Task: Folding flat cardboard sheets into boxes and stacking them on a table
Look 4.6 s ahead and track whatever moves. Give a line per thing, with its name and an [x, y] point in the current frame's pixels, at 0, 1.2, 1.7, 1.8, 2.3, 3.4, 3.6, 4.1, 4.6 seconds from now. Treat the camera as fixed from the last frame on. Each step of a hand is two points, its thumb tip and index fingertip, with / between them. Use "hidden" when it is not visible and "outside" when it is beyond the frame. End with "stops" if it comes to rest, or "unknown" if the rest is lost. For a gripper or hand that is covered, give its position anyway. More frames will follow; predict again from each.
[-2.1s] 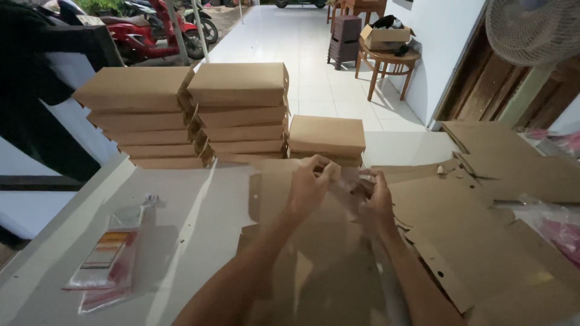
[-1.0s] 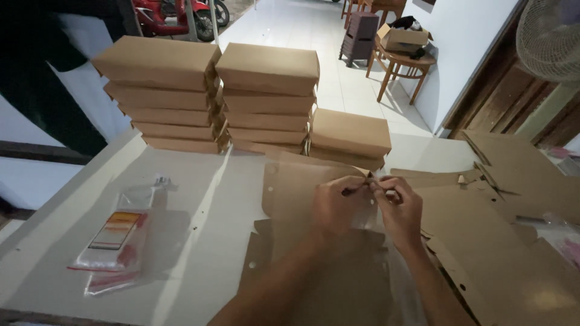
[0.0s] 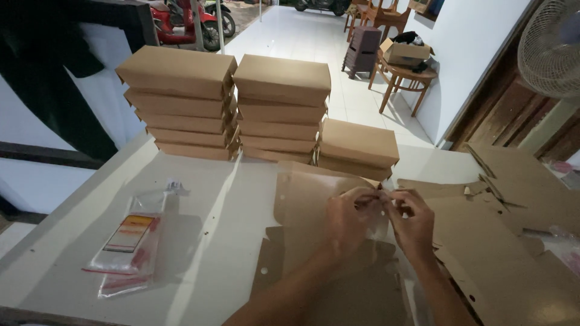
right hand: [385, 197]/[387, 197] [385, 197]/[389, 198] [391, 196]/[394, 199] [389, 195]/[393, 198] [391, 197]/[394, 199] [388, 196]/[392, 199] [386, 196]/[391, 198] [388, 197]/[391, 200] [388, 199]/[396, 206]

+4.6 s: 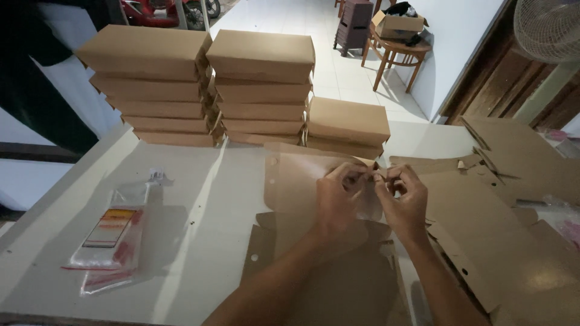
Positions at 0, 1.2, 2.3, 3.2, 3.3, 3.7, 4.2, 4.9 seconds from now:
brown cardboard box blank: [323, 226] [323, 225] [323, 225] [339, 222] stops
translucent plastic liner sheet: [315, 187] [314, 185] [314, 187] [336, 179] stops
left hand: [367, 176]/[367, 168] [366, 180]/[369, 174] [368, 174]/[373, 172] [288, 153]/[296, 138] [288, 154]/[295, 143] [284, 155]/[287, 149] [285, 156]/[287, 148] [288, 151]/[283, 146]
right hand: [378, 178]/[386, 185] [381, 177]/[384, 182] [373, 173]/[379, 157] [404, 163]/[400, 149] [404, 163]/[400, 149] [400, 164]/[397, 148] [313, 164]/[307, 139] [312, 164]/[317, 159]

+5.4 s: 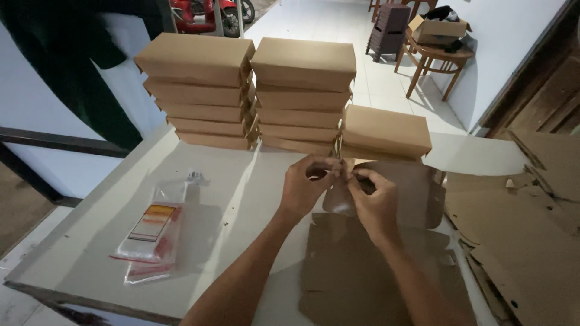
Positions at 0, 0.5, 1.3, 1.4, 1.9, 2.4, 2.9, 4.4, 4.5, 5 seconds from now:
left hand: [340, 171]/[335, 160] [341, 173]/[338, 163] [342, 173]/[337, 162] [342, 174]/[338, 164] [340, 174]/[335, 165] [348, 173]/[349, 164] [348, 173]/[350, 165] [339, 173]/[333, 168] [337, 173]/[332, 164] [329, 173]/[329, 162]
right hand: [351, 175]/[352, 173] [352, 179]/[352, 179] [356, 173]/[356, 175] [356, 174]/[356, 177] [353, 177]/[356, 179] [359, 174]/[362, 174] [359, 177]/[362, 171] [352, 193]/[342, 169] [349, 194]/[341, 167] [346, 195]/[335, 166]

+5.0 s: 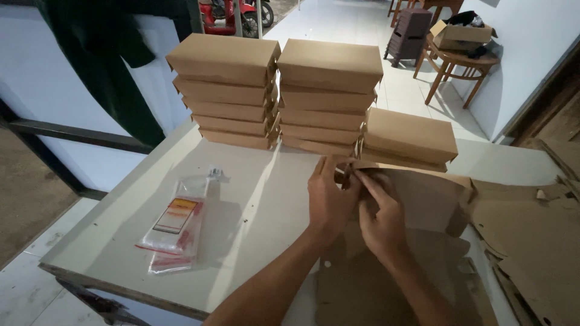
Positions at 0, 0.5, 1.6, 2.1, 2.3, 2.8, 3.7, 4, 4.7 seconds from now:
brown cardboard box blank: [401, 241] [415, 238] [419, 235] [416, 237] [416, 237] [403, 229] [369, 229] [369, 230] [373, 215]
translucent plastic liner sheet: [406, 203] [427, 202] [430, 199] [428, 200] [427, 201] [408, 189] [373, 192] [376, 193] [374, 179]
left hand: [351, 174]/[352, 163] [377, 175]/[378, 165] [374, 176]/[375, 167] [369, 175]/[370, 166] [371, 175]/[368, 169] [341, 164]/[336, 163] [320, 154]/[320, 149] [325, 156]/[324, 143] [324, 157]/[308, 129]
right hand: [367, 197]/[357, 167] [384, 175]/[386, 173] [390, 184]/[380, 163] [392, 196]/[377, 167] [389, 195]/[376, 167] [370, 192]/[355, 167] [435, 168]/[438, 159] [439, 167]/[441, 160] [427, 189]/[442, 141]

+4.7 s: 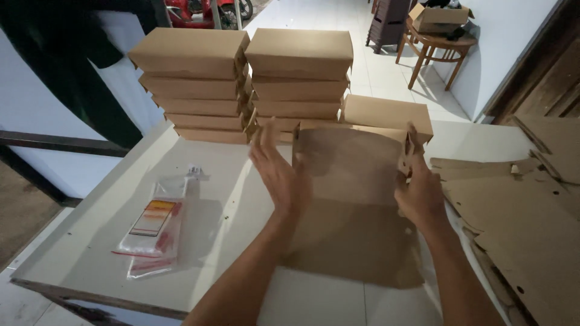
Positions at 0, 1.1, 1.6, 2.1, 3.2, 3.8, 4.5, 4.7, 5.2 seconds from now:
brown cardboard box blank: [350, 204] [326, 210] [325, 209] [326, 209] [327, 206] [331, 198] [329, 191] stops
translucent plastic liner sheet: [349, 168] [321, 178] [321, 175] [324, 177] [326, 168] [327, 167] [320, 168] stops
left hand: [297, 149]/[279, 122] [376, 193]/[366, 171] [361, 182]/[358, 179] [365, 197]/[366, 185] [378, 199]/[368, 194] [366, 184]/[368, 189] [365, 179]/[368, 177] [368, 178]/[368, 178] [372, 173]/[374, 185]
right hand: [402, 174]/[413, 124] [388, 184]/[375, 184] [386, 200]/[384, 197] [386, 198]/[383, 180] [387, 205]/[390, 206] [387, 185]/[391, 188] [374, 174]/[380, 178] [375, 174]/[380, 179] [379, 172]/[380, 180]

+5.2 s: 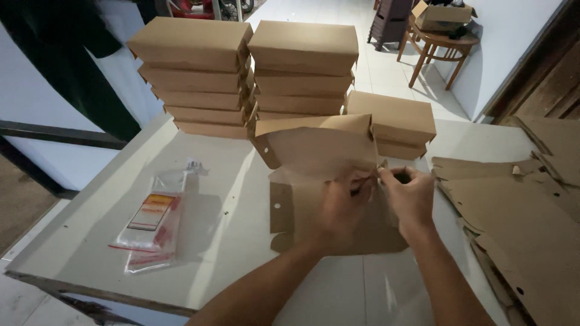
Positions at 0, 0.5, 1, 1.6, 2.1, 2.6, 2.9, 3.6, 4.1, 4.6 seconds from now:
brown cardboard box blank: [328, 186] [321, 184] [328, 176] [364, 175] [371, 178] [379, 176] [399, 181] [415, 186] [408, 185] [408, 181]
translucent plastic liner sheet: [322, 161] [317, 160] [328, 146] [364, 147] [374, 148] [388, 147] [412, 153] [425, 158] [410, 169] [409, 165]
left hand: [375, 171]/[376, 183] [372, 171]/[371, 177] [370, 183]/[372, 182] [330, 167]/[328, 156] [308, 169]/[315, 156] [313, 167]/[322, 156] [326, 163]/[337, 154] [336, 180]/[336, 176] [335, 176]/[337, 164] [342, 182]/[339, 172]
right hand: [381, 171]/[383, 178] [376, 163]/[376, 169] [378, 171]/[380, 171] [408, 166]/[414, 165] [421, 179]/[419, 173] [428, 169]/[446, 153] [349, 174]/[340, 147] [355, 170]/[354, 168] [355, 177]/[357, 177] [354, 181]/[355, 180]

